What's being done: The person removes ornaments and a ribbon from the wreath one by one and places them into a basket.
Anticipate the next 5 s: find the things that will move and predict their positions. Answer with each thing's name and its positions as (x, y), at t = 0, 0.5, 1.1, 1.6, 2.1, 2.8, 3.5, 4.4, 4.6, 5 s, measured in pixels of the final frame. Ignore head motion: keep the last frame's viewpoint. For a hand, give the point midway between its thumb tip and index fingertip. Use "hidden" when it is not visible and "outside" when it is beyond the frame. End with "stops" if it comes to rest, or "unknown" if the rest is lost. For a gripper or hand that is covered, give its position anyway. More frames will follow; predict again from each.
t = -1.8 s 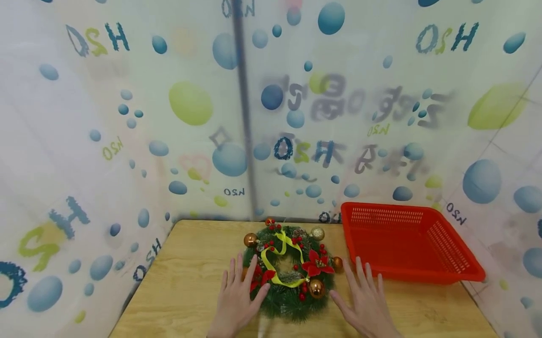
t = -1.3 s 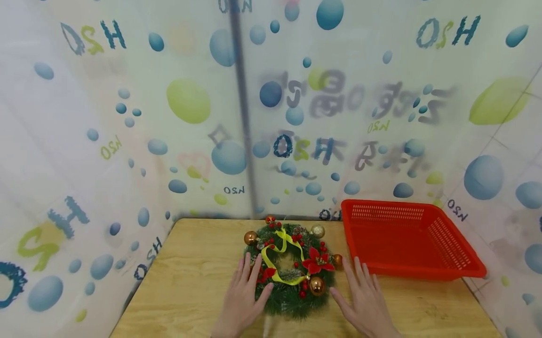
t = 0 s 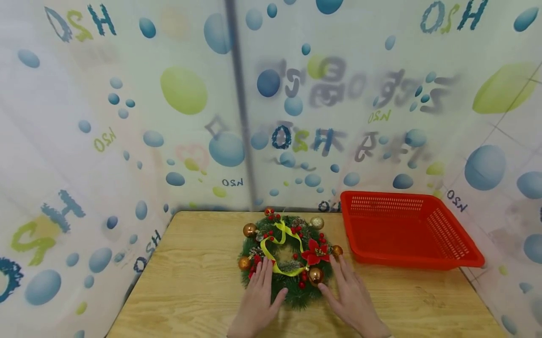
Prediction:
shiny gold ball ornament: (315, 276) (315, 276) (315, 276) (315, 276) (315, 276) (311, 270) (309, 264) (305, 258) (305, 256) (303, 254)
right hand: (321, 270) (316, 272) (313, 272) (311, 274) (309, 275) (306, 271) (303, 264) (299, 257) stops

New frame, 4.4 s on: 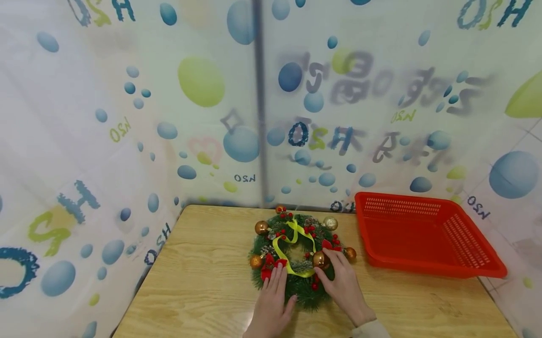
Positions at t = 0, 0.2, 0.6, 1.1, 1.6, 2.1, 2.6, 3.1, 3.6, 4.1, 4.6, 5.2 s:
shiny gold ball ornament: (319, 259) (319, 258) (317, 255) (315, 252) (312, 249) (312, 248) (316, 246) (328, 242) (339, 238) (357, 232) (377, 229) (394, 225)
right hand: (314, 258) (314, 258) (312, 255) (310, 252) (308, 249) (307, 248) (311, 246) (321, 241) (332, 237) (351, 231) (370, 228) (386, 225)

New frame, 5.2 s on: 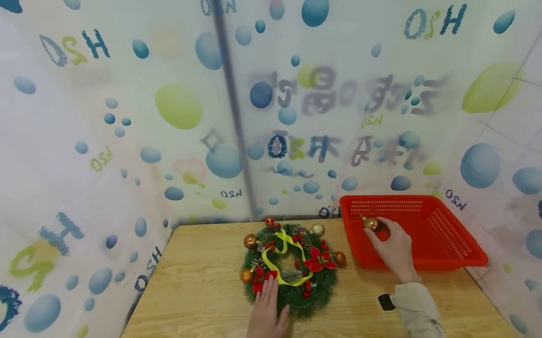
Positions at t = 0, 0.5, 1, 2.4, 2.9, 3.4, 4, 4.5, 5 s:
shiny gold ball ornament: (372, 224) (384, 223) (394, 220) (398, 239) stops
right hand: (367, 226) (381, 225) (390, 220) (400, 221) (389, 227) (382, 231) (373, 239) (366, 245) (361, 251)

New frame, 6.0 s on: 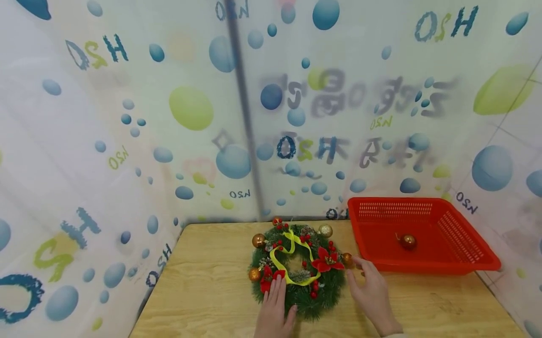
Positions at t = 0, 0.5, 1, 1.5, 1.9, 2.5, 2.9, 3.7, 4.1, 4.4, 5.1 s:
right hand: (345, 266) (327, 274) (316, 281) (315, 284) (316, 280) (320, 273) (322, 266) (329, 270) (316, 293) (311, 297) (317, 291)

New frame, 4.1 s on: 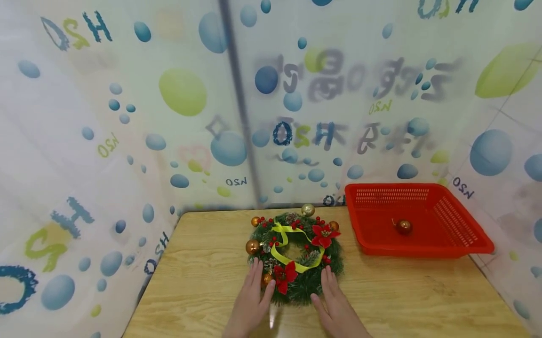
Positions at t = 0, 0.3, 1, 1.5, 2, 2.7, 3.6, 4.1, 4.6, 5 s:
left hand: (264, 271) (266, 272) (271, 277) (277, 285) (286, 292) (299, 299) (298, 297) (264, 266) (266, 269) (269, 275)
right hand: (313, 279) (307, 283) (313, 278) (318, 268) (321, 258) (326, 246) (329, 252) (314, 281) (309, 285) (313, 281)

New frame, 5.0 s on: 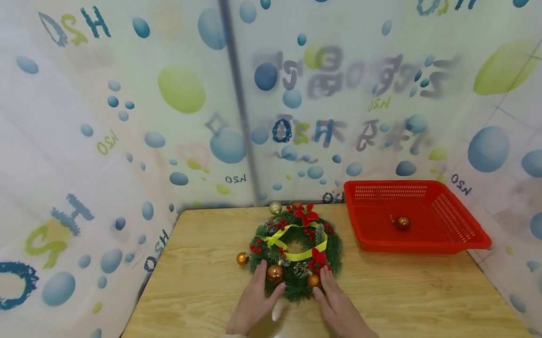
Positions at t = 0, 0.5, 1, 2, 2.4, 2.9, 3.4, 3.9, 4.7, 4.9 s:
left hand: (269, 272) (273, 279) (278, 285) (285, 289) (280, 278) (275, 270) (271, 261) (274, 267) (277, 270) (277, 271)
right hand: (313, 277) (317, 273) (319, 265) (322, 257) (326, 257) (324, 261) (323, 263) (324, 264) (321, 264) (318, 263)

